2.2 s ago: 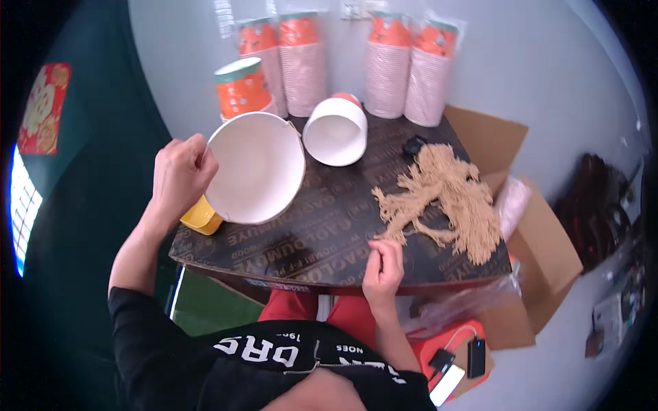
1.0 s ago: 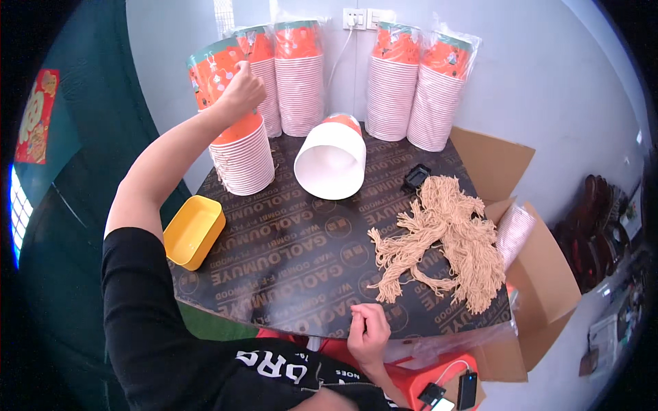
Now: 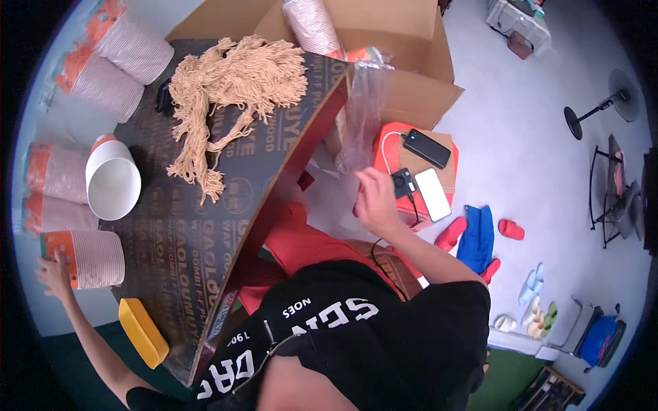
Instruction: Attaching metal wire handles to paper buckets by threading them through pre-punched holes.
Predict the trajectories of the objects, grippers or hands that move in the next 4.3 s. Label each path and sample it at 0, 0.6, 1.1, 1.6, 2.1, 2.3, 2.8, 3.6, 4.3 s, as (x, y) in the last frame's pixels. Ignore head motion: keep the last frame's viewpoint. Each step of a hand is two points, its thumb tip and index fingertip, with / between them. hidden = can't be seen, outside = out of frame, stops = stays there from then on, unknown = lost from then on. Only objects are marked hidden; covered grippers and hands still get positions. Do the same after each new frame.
left hand: (55, 243)/(39, 248) (121, 268)/(101, 264) (143, 286)/(127, 280) (147, 288)/(132, 281) (147, 287)/(134, 280) (149, 290)/(136, 283) (153, 294)/(140, 287) (175, 299)/(165, 292) (175, 299)/(169, 292)
right hand: (366, 198)/(364, 175) (443, 237)/(446, 215) (430, 230)/(451, 209) (428, 223)/(450, 204) (419, 222)/(446, 205) (419, 222)/(447, 208) (422, 224)/(448, 209) (442, 233)/(448, 215) (436, 234)/(437, 214)

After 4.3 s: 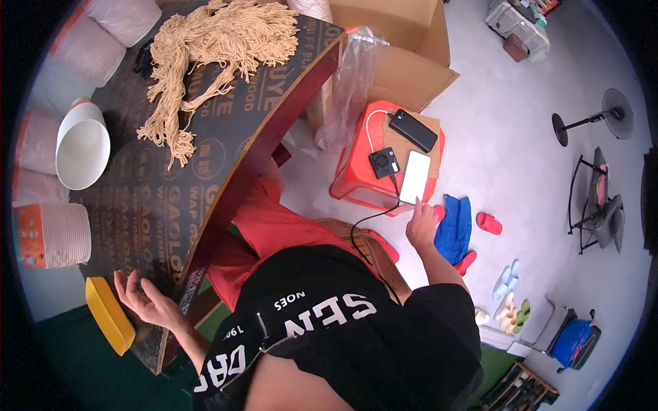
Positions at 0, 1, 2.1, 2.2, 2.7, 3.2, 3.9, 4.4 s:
left hand: (139, 279)/(132, 272) (137, 280)/(131, 272) (138, 280)/(132, 272) (138, 280)/(132, 272) (137, 280)/(132, 272) (140, 283)/(134, 276) (162, 285)/(152, 277) (115, 267)/(112, 264)
right hand: (415, 219)/(418, 198) (412, 228)/(415, 201) (410, 226)/(418, 199) (409, 226)/(417, 199) (408, 219)/(414, 194) (344, 202)/(339, 189) (119, 184)/(106, 189) (128, 170)/(118, 173)

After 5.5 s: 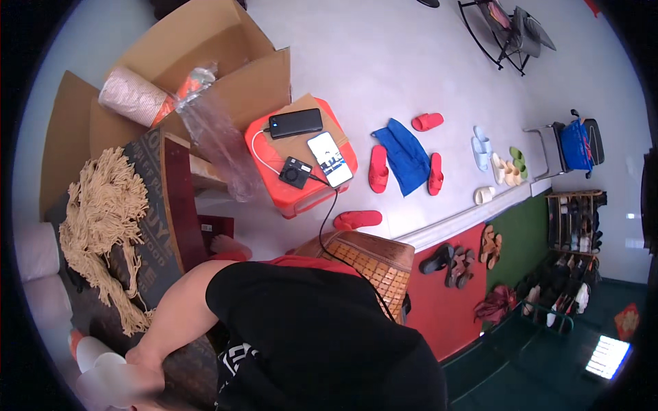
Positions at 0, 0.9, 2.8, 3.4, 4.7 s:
orange printed paper bucket: (111, 382) (126, 390) outside outside outside
left hand: (122, 399)/(128, 404) outside outside outside outside
right hand: (154, 384)/(152, 381) (156, 385)/(153, 382) (94, 317)/(94, 318) (96, 280)/(97, 275) (126, 324)/(124, 325)

